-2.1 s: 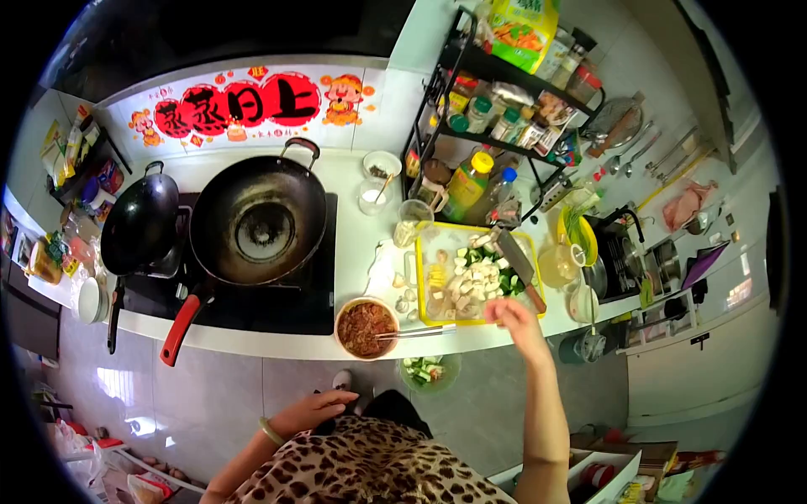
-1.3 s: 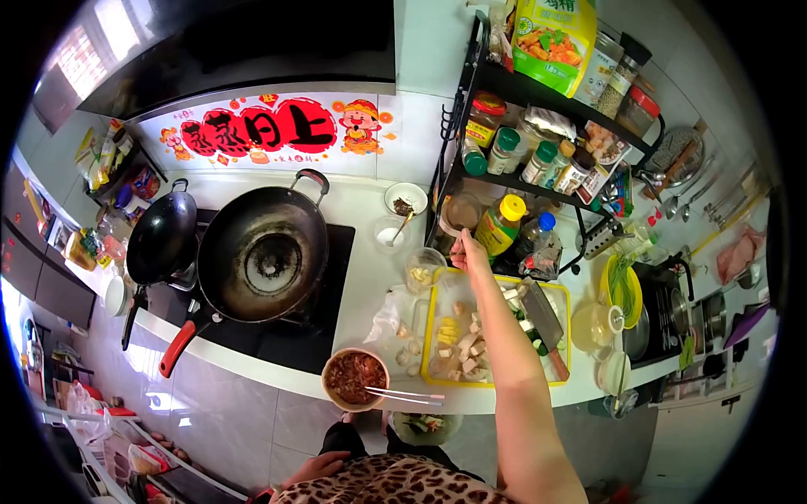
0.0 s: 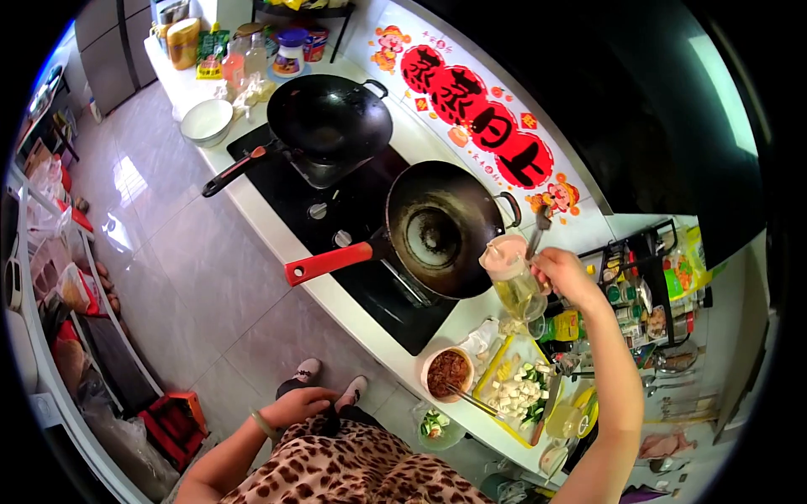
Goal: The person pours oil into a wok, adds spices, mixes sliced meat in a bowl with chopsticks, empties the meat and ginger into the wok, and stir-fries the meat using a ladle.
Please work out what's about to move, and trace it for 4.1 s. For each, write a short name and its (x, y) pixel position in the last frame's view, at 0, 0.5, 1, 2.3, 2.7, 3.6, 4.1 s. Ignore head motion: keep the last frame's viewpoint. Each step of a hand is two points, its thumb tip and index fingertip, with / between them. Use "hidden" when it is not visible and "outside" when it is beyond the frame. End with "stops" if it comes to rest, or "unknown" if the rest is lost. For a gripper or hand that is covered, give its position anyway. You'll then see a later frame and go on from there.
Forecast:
clear oil jug with flip lid: (513, 277) (503, 225) (534, 248) (531, 244) (518, 257) (529, 274) (544, 279)
left hand: (317, 388)/(325, 379) (299, 383)/(305, 372) (309, 378)/(314, 367) (307, 378)/(314, 367) (310, 378)/(316, 368) (313, 385)/(320, 374) (330, 390)/(335, 381)
right hand: (525, 240)/(527, 255) (496, 176)/(502, 190) (522, 199)/(529, 209) (520, 191)/(526, 202) (507, 206)/(516, 218) (523, 225)/(530, 237) (588, 276)/(572, 289)

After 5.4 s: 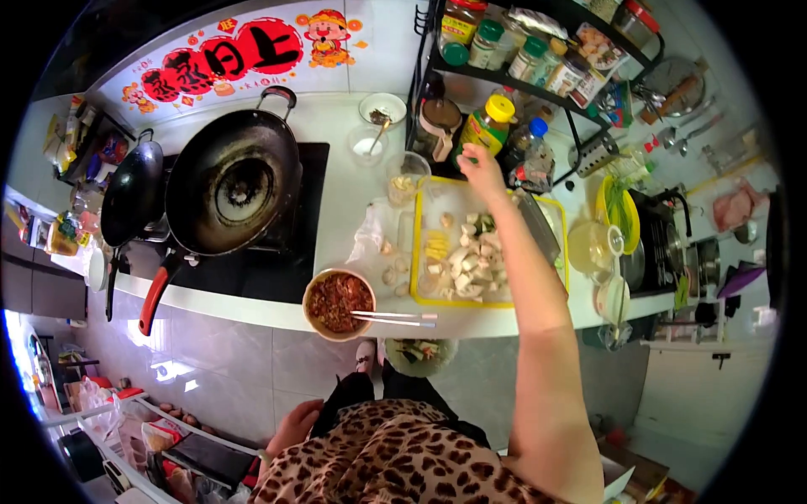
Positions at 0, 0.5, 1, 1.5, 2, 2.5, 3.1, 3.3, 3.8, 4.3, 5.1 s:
pinch of dark spices: hidden hidden hidden hidden hidden hidden (292, 153) (286, 199) (261, 206) (217, 200) (254, 204)
left hand: (305, 395)/(309, 384) (336, 372)/(344, 360) (407, 374)/(408, 362) (416, 376)/(416, 362) (321, 368)/(324, 360) (295, 352)/(301, 347) (191, 194)/(217, 167) (198, 206)/(223, 178) (181, 215)/(192, 213) (144, 211)/(147, 212) (184, 199)/(187, 211)
right hand: (452, 130)/(453, 132) (539, 343)/(539, 339) (554, 281)/(554, 274) (452, 181)/(446, 175) (371, 84)/(375, 84) (383, 89)/(386, 87) (236, 148)/(232, 144) (231, 200)/(219, 196) (203, 209)/(191, 201) (160, 203)/(158, 195) (192, 202)/(191, 192)

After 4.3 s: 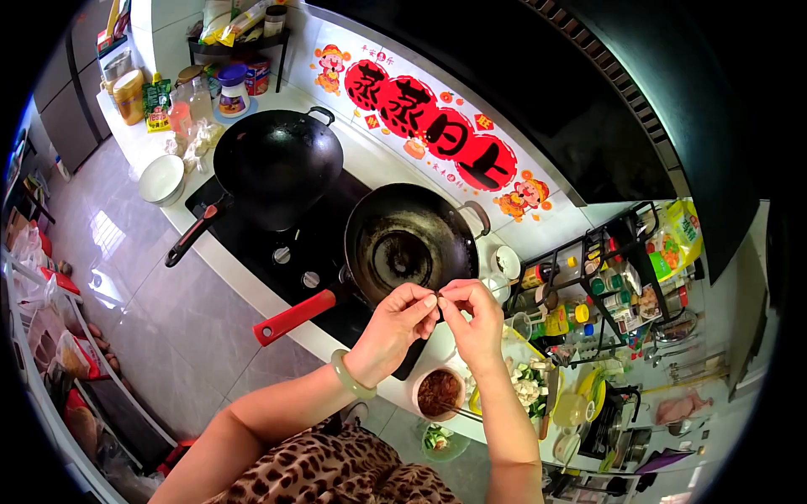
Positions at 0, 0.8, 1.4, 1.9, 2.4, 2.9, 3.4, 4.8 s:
pinch of dark spices: (438, 295) (447, 310) (428, 254) (428, 253) (420, 262) (395, 270) stops
left hand: (421, 279)/(424, 283) (437, 286)/(431, 296) (422, 224)/(416, 237) (429, 225)/(422, 233) (414, 216)/(413, 224) (413, 214)/(413, 221) (439, 283)/(439, 287) (410, 414)/(405, 412)
right hand: (431, 281)/(437, 275) (440, 293)/(442, 284) (423, 239)/(427, 229) (426, 239)/(434, 233) (432, 246)/(432, 238) (440, 255)/(438, 247) (440, 294)/(442, 279) (450, 465)/(448, 464)

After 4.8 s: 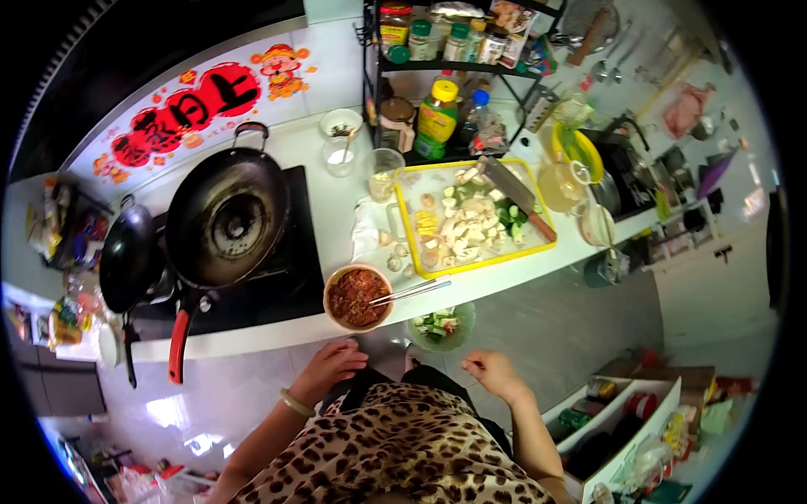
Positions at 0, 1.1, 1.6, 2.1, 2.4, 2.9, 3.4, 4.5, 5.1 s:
long steel ladle: (609, 54) (609, 54) (609, 54) (605, 46) (614, 56) (627, 53) (618, 190) (472, 195) (474, 198)
left hand: (339, 331)/(345, 328) (429, 324)/(433, 320) (522, 230)/(518, 233) (526, 212)/(520, 216) (532, 209)/(526, 213) (546, 248)/(540, 249) (588, 204)/(584, 183) (405, 337)/(409, 330) (347, 307)/(325, 288)
right hand: (454, 346)/(455, 345) (562, 243)/(570, 257) (612, 62)/(615, 57) (598, 29)/(603, 28) (608, 36)/(609, 33) (613, 34)/(611, 33) (615, 185)/(612, 182) (466, 231)/(471, 228) (465, 272)/(461, 257)

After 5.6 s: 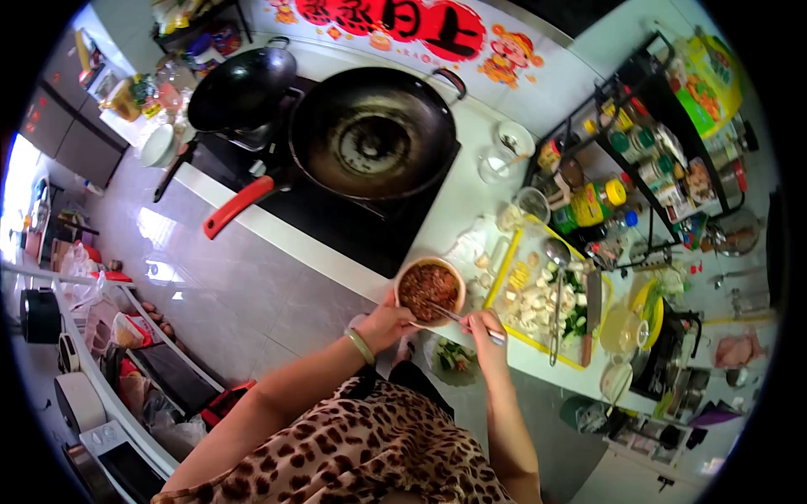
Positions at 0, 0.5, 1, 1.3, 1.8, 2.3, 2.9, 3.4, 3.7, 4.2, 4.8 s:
bowl of sliced meat: (430, 291) (409, 294) (400, 289) (416, 298) (419, 294) (435, 293) (439, 314) (453, 321) (432, 307) (433, 277) (432, 275)
pair of metal chopsticks: (464, 321) (439, 340) (459, 331) (485, 312) (462, 344) (530, 305) (504, 338) (515, 287) (520, 326) (489, 345) (491, 321)
left hand: (402, 299)/(402, 263) (380, 306)/(385, 266) (376, 301)/(380, 264) (387, 308)/(387, 269) (391, 306)/(397, 266) (403, 300)/(414, 259) (404, 315)/(415, 275) (413, 322)/(430, 274) (396, 311)/(411, 264) (398, 284)/(412, 234) (407, 284)/(400, 244)
right hand: (462, 297)/(454, 301) (437, 321)/(430, 313) (471, 317)/(462, 312) (494, 287)/(479, 288) (470, 327)/(461, 323) (557, 289)/(535, 291) (528, 305)/(509, 319) (546, 240)/(527, 259) (539, 281)/(524, 301) (475, 344)/(480, 329) (525, 311)/(500, 310)

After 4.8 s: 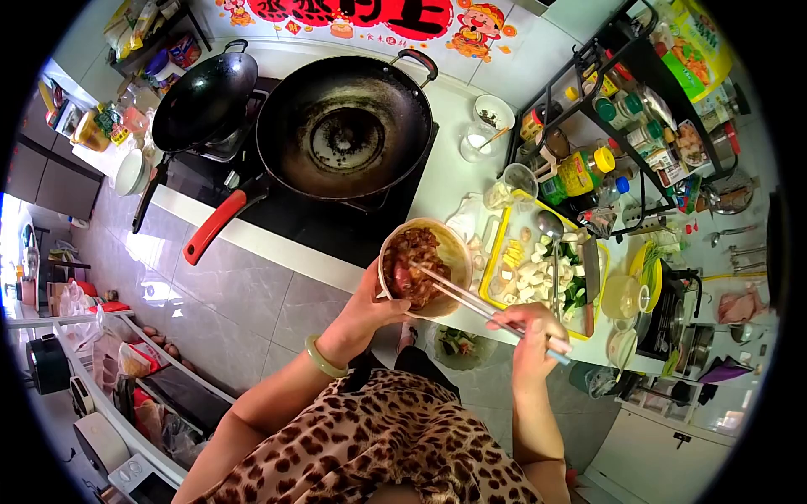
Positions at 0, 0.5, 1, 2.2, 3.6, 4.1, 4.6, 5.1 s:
bowl of sliced meat: (425, 267) (429, 273) (423, 286) (422, 287) (423, 274) (424, 290) (432, 282) (436, 276)
pair of metal chopsticks: (489, 311) (494, 332) (495, 290) (499, 324) (530, 314) (494, 316) (535, 334) (502, 332)
left hand: (400, 282)/(389, 239) (393, 295)/(389, 236) (388, 298)/(390, 249) (381, 297)/(389, 243) (382, 292)/(385, 233) (388, 297)/(389, 258) (408, 291)/(409, 247) (414, 282)/(408, 243)
right hand: (524, 300)/(498, 299) (500, 324)/(495, 315) (542, 245)/(514, 257) (505, 301)/(496, 303) (592, 308)/(557, 303) (522, 280)/(503, 293) (543, 317)/(533, 310) (513, 312)/(503, 309)

